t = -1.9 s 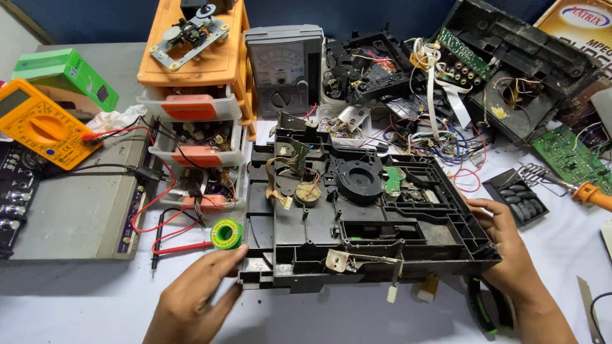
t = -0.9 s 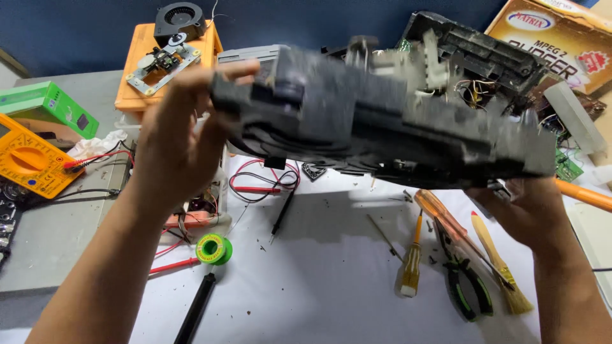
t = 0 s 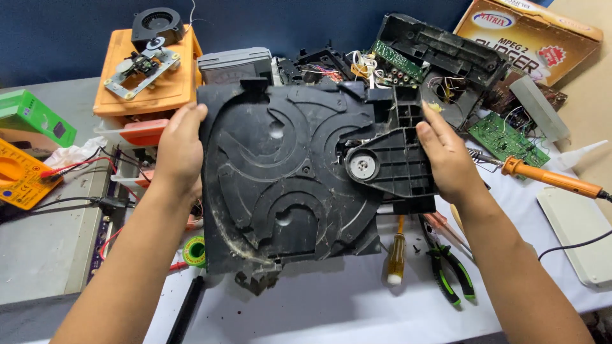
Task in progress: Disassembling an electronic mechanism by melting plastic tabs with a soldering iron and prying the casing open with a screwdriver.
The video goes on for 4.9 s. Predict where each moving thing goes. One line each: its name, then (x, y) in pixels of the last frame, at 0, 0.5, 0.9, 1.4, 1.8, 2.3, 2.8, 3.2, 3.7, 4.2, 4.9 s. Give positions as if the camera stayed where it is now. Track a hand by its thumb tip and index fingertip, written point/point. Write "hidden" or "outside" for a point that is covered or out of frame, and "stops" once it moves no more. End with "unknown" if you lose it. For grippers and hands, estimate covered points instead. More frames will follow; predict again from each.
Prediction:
black plastic disc changer mechanism: (314, 174) (317, 192) (320, 198) (323, 204) (321, 205) (319, 204) (324, 202) (322, 200) (320, 193) (320, 195) (322, 199)
left hand: (204, 107)/(216, 107) (220, 136)/(227, 130) (226, 142)/(235, 141) (245, 150)/(245, 147) (247, 152)/(244, 145) (241, 154)/(242, 149) (238, 160)/(241, 151) (238, 160)/(241, 151) (231, 160)/(228, 147) (226, 161)/(223, 145) (246, 159)/(243, 142)
right hand: (424, 124)/(422, 101) (421, 140)/(422, 114) (409, 144)/(413, 119) (411, 149)/(415, 125) (409, 153)/(417, 132) (432, 169)/(419, 150) (437, 176)/(428, 153) (430, 180)/(424, 159) (432, 186)/(429, 161) (440, 191)/(435, 165) (424, 176)/(411, 150)

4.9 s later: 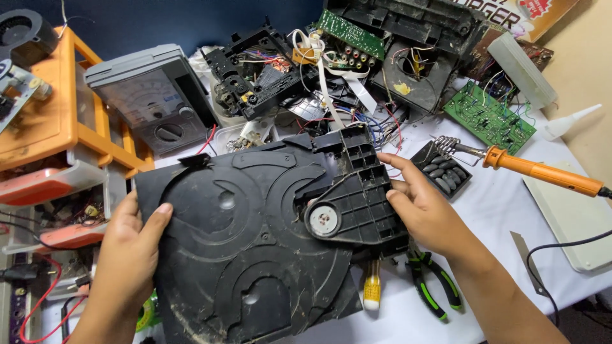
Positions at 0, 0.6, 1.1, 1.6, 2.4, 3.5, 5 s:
black plastic disc changer mechanism: (273, 239) (262, 248) (255, 246) (259, 246) (262, 245) (272, 232) (264, 252)
left hand: (168, 205)/(165, 180) (166, 203)/(164, 178) (162, 203)/(163, 180) (165, 202)/(163, 179) (165, 200)/(164, 179) (359, 249)/(349, 176) (340, 263)/(312, 146)
right hand: (393, 191)/(375, 157) (321, 251)/(309, 190) (317, 246)/(307, 196) (317, 245)/(307, 196) (310, 241)/(315, 199) (396, 189)/(386, 186) (369, 281)/(361, 166)

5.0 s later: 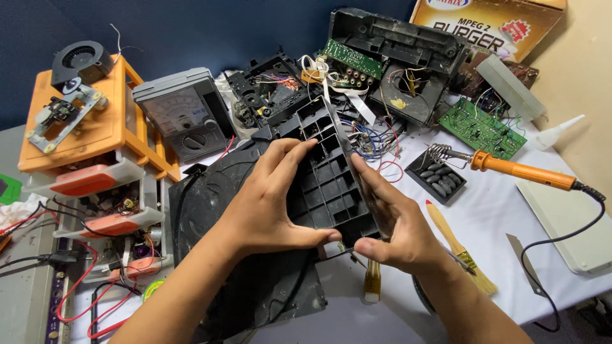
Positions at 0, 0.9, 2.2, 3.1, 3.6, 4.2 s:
black plastic disc changer mechanism: (273, 225) (269, 223) (269, 210) (276, 217) (277, 168) (241, 179)
left hand: (335, 238)/(313, 141) (351, 240)/(329, 145) (374, 249)/(336, 198) (357, 254)/(337, 169) (277, 133)/(203, 26) (61, 52)/(19, 4)
right hand: (356, 245)/(353, 159) (376, 179)/(365, 148) (393, 186)/(372, 151) (388, 186)/(369, 146) (344, 176)/(331, 171) (276, 259)/(260, 254)

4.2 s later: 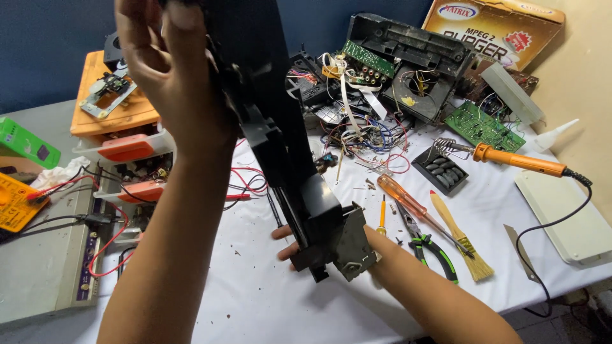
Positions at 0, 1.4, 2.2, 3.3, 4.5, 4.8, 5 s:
black plastic disc changer mechanism: (277, 139) (321, 185) (323, 200) (306, 192) (312, 194) stops
left hand: (183, 7)/outside (220, 213)/(233, 225) (229, 228)/(212, 246) (225, 261)/(226, 247) (242, 271)/(231, 230) stops
right hand: (295, 225)/(279, 221) (392, 176)/(396, 147) (389, 189)/(401, 162) (357, 195)/(351, 160) (232, 218)/(241, 213) (245, 225)/(255, 228) (244, 221)/(256, 229)

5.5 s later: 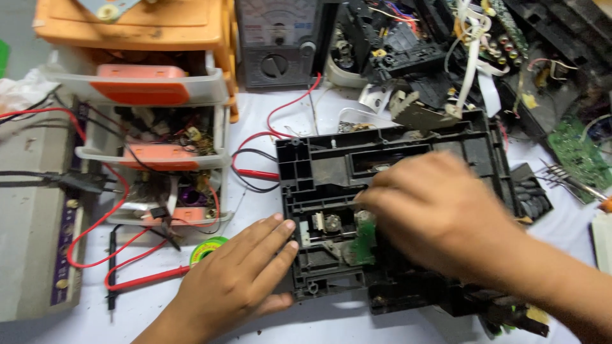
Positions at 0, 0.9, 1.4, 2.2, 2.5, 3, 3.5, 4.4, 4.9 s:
black plastic disc changer mechanism: (402, 212) (402, 212) (396, 217) (394, 213) (395, 215) (390, 217) stops
left hand: (300, 295)/(291, 246) (302, 303)/(310, 246) (298, 303)/(310, 250) (295, 299)/(311, 251) (287, 301)/(304, 247) (294, 303)/(305, 249) (311, 313)/(311, 244) (316, 315)/(318, 254) (304, 309)/(315, 253)
right hand: (375, 212)/(365, 198) (547, 244)/(544, 218) (531, 237)/(526, 205) (517, 197)/(501, 192) (528, 210)/(509, 202) (520, 215)/(495, 209) (574, 243)/(596, 197) outside outside

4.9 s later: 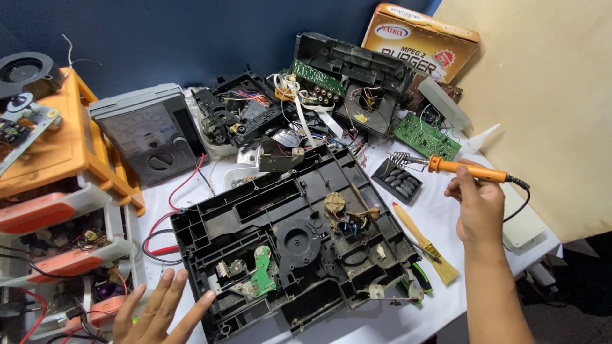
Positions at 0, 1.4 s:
orange soldering iron: (454, 167) (467, 156)
left hand: (206, 336)/(211, 287) (259, 214)/(262, 178)
right hand: (462, 167)/(460, 161) (475, 160)/(474, 152)

